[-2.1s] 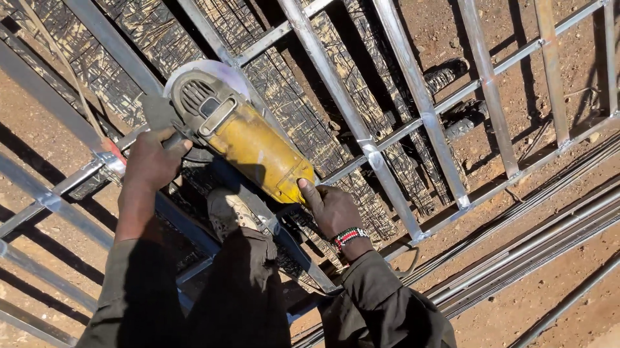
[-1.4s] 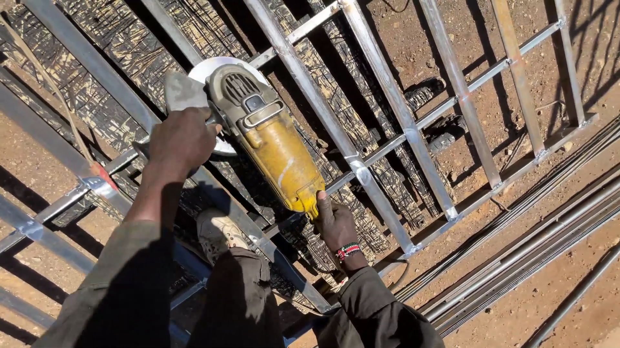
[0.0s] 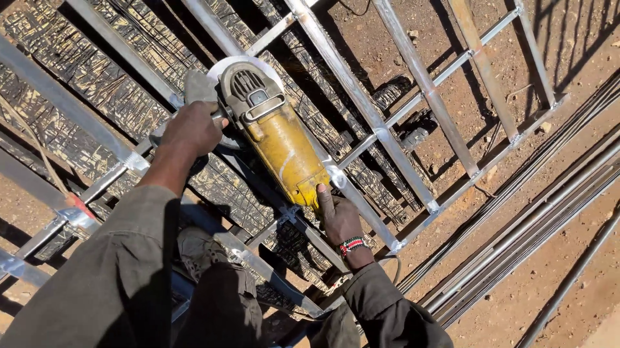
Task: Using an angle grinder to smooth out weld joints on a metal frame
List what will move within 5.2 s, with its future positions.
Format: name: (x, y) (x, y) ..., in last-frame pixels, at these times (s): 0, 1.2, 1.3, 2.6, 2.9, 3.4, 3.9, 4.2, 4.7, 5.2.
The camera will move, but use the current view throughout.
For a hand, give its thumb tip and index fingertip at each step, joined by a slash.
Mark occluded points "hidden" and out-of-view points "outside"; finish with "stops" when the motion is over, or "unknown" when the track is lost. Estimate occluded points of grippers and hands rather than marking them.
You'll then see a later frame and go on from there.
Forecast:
yellow angle grinder: (271, 133) (225, 195) (211, 204) (174, 10) outside outside outside outside outside outside
left hand: (220, 126)/(217, 116) (171, 135)/(170, 145) (148, 147)/(148, 157) (126, 66)/(134, 87) (59, 25)/(73, 47) outside/(41, 25) outside/(77, 15) outside/(83, 0) outside/(63, 0) outside
right hand: (320, 191)/(324, 226) (294, 261)/(270, 312) (279, 284)/(249, 343) (307, 24)/(314, 15) (236, 20)/outside (220, 11)/outside outside outside outside outside

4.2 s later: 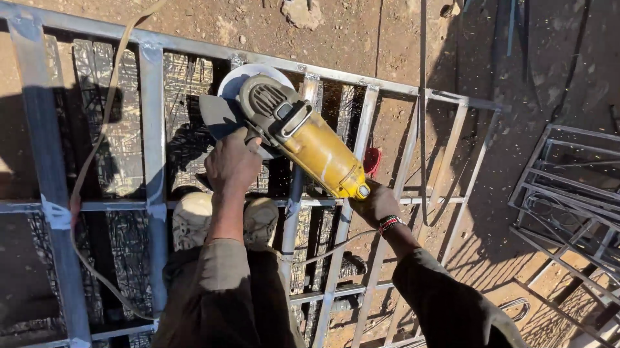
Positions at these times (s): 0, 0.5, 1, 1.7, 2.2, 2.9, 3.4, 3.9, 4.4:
yellow angle grinder: (302, 137) (297, 126) (297, 114) (301, 108) (297, 118) (286, 128) (298, 115) (299, 113) (289, 131)
left hand: (254, 140)/(250, 144) (241, 131)/(236, 129) (248, 127)/(238, 119) (248, 117)/(240, 112) (243, 124)/(238, 120) (238, 134)/(231, 128) (244, 126)/(236, 120) (247, 124)/(239, 117) (241, 132)/(239, 130)
right hand: (347, 204)/(354, 194) (352, 193)/(357, 182) (373, 182)/(377, 177) (369, 178)/(375, 172) (348, 192)/(358, 188) (345, 192)/(355, 187) (357, 180)/(366, 172) (353, 180)/(365, 172) (340, 202)/(349, 196)

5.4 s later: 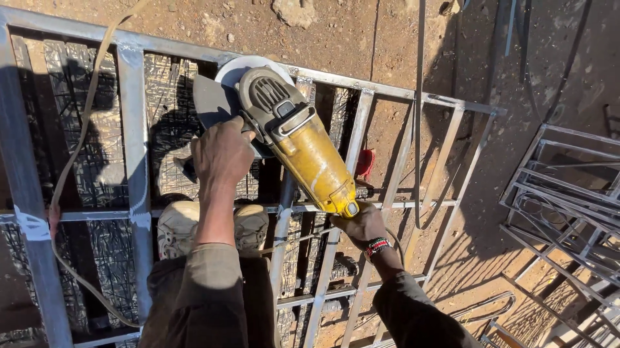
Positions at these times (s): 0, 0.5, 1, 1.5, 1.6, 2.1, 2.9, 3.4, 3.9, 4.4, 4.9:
yellow angle grinder: (298, 141) (347, 163) (353, 151) (353, 155) (355, 151) (356, 155) (351, 143) (351, 129) (352, 133) (288, 129) (287, 132)
left hand: (247, 136)/(238, 125) (302, 153)/(295, 146) (306, 146)/(298, 143) (304, 140)/(305, 152) (306, 144)/(303, 152) (309, 141)/(306, 148) (309, 145)/(298, 136) (308, 131)/(297, 122) (305, 138)/(297, 130) (235, 140)/(226, 133) (237, 143)/(227, 134)
right hand: (330, 221)/(343, 218) (375, 233)/(387, 235) (386, 228)/(398, 228) (390, 226)/(403, 230) (394, 223)/(405, 224) (382, 224)/(395, 231) (391, 209)/(401, 209) (390, 205)/(398, 203) (391, 202)/(398, 197) (347, 192)/(355, 183) (343, 200)/(352, 197)

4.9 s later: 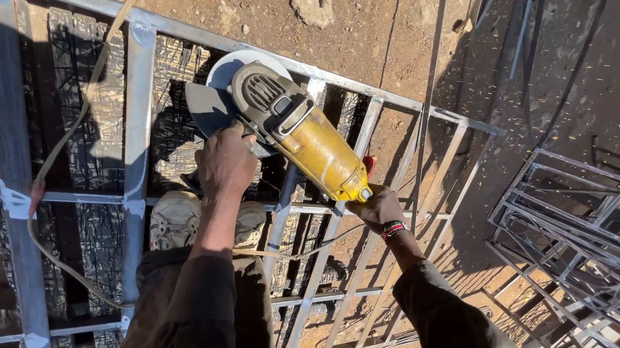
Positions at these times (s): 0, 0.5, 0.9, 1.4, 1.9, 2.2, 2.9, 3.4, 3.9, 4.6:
yellow angle grinder: (300, 133) (293, 138) (302, 138) (334, 166) (399, 172) (408, 182) (414, 180) (413, 171) (414, 172) (376, 168)
left hand: (250, 140)/(240, 129) (239, 140)/(229, 128) (258, 133)/(247, 116) (305, 135)/(298, 124) (377, 152)/(376, 133) (376, 159)/(378, 141) (379, 165)/(378, 146) (384, 158)/(383, 140) (382, 163)/(385, 144) (361, 147)/(364, 130)
right hand: (349, 206)/(357, 205) (335, 211)/(344, 202) (326, 224)/(332, 219) (324, 249)/(328, 247) (371, 251)/(375, 254) (418, 245)/(404, 261) (415, 257)/(421, 255) (406, 251)/(412, 258) (407, 252)/(411, 259) (338, 248)/(340, 250)

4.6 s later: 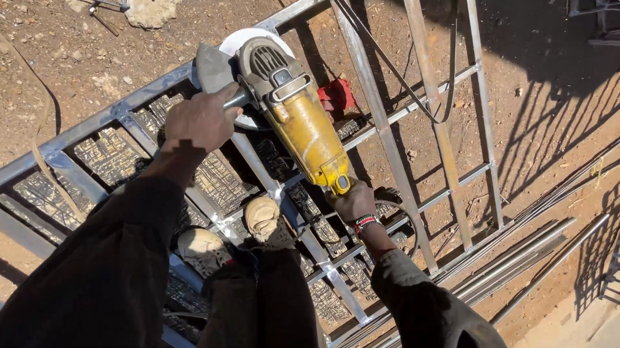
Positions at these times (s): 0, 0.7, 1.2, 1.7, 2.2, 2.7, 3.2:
yellow angle grinder: (293, 111) (288, 109) (309, 86) (304, 125) (305, 108) (241, 242) (254, 287)
left hand: (234, 118)/(234, 96) (230, 118)/(227, 96) (253, 93)/(249, 67) (249, 126)/(247, 103) (248, 120)/(247, 98) (169, 263)/(149, 257) outside
right hand: (327, 200)/(334, 199) (339, 192)/(344, 190) (355, 175)/(362, 172) (349, 199)/(357, 198) (348, 196)/(353, 193) (299, 327)/(313, 317) (341, 313)/(342, 283)

